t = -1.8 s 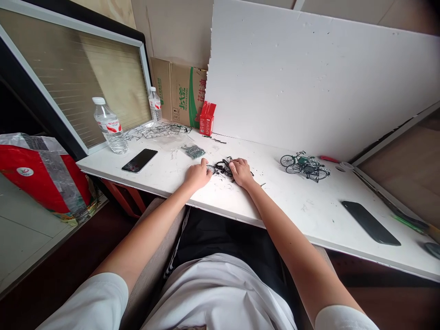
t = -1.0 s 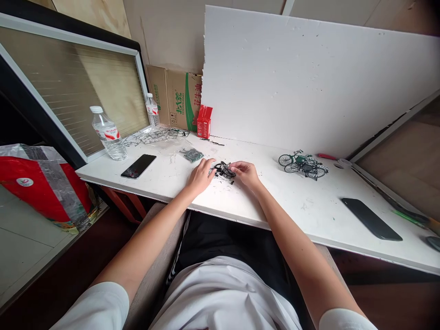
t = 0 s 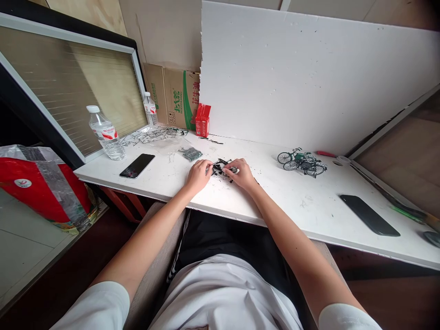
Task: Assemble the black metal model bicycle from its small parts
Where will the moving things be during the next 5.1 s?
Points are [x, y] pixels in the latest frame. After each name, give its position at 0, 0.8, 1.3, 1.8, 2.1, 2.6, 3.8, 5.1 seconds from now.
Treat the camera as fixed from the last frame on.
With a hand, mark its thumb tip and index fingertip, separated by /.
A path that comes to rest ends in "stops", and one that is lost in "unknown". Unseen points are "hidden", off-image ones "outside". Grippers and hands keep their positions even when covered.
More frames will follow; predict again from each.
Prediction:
small black metal bicycle part: [208, 169] [205, 167] [207, 168] [207, 168] [207, 167] [211, 171] [222, 170] [221, 169]
left hand: [211, 167]/[213, 167] [207, 166]/[209, 166] [208, 167]/[210, 167] [209, 167]/[211, 167] [208, 167]/[210, 167] [215, 170]/[218, 170] [224, 173]/[223, 171] [222, 168]/[221, 166]
right hand: [223, 169]/[224, 169] [219, 170]/[216, 171] [234, 159]/[232, 161] [232, 160]/[232, 163] [228, 165]/[225, 166] [230, 161]/[230, 163] [226, 164]/[226, 166] [227, 169]/[227, 169]

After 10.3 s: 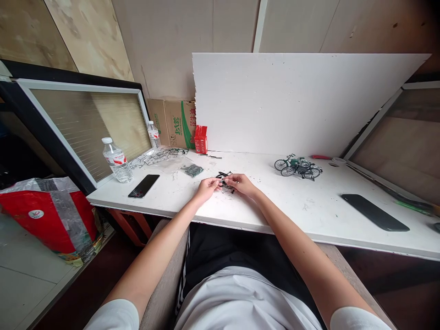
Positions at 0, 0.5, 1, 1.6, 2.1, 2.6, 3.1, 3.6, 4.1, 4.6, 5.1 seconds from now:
right hand: [225, 180]/[223, 182] [224, 180]/[224, 183] [231, 169]/[228, 177] [227, 176]/[227, 180] [220, 187]/[223, 178] [223, 183]/[223, 180] [227, 178]/[225, 175] [224, 183]/[225, 179] [223, 185]/[225, 179] [223, 188]/[232, 180] [222, 188]/[228, 181]

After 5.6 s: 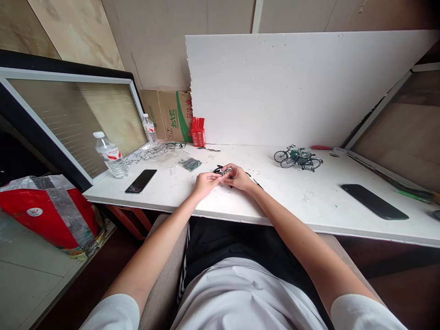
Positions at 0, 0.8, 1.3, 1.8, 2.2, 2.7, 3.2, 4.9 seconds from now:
right hand: [221, 182]/[223, 172] [223, 171]/[223, 171] stops

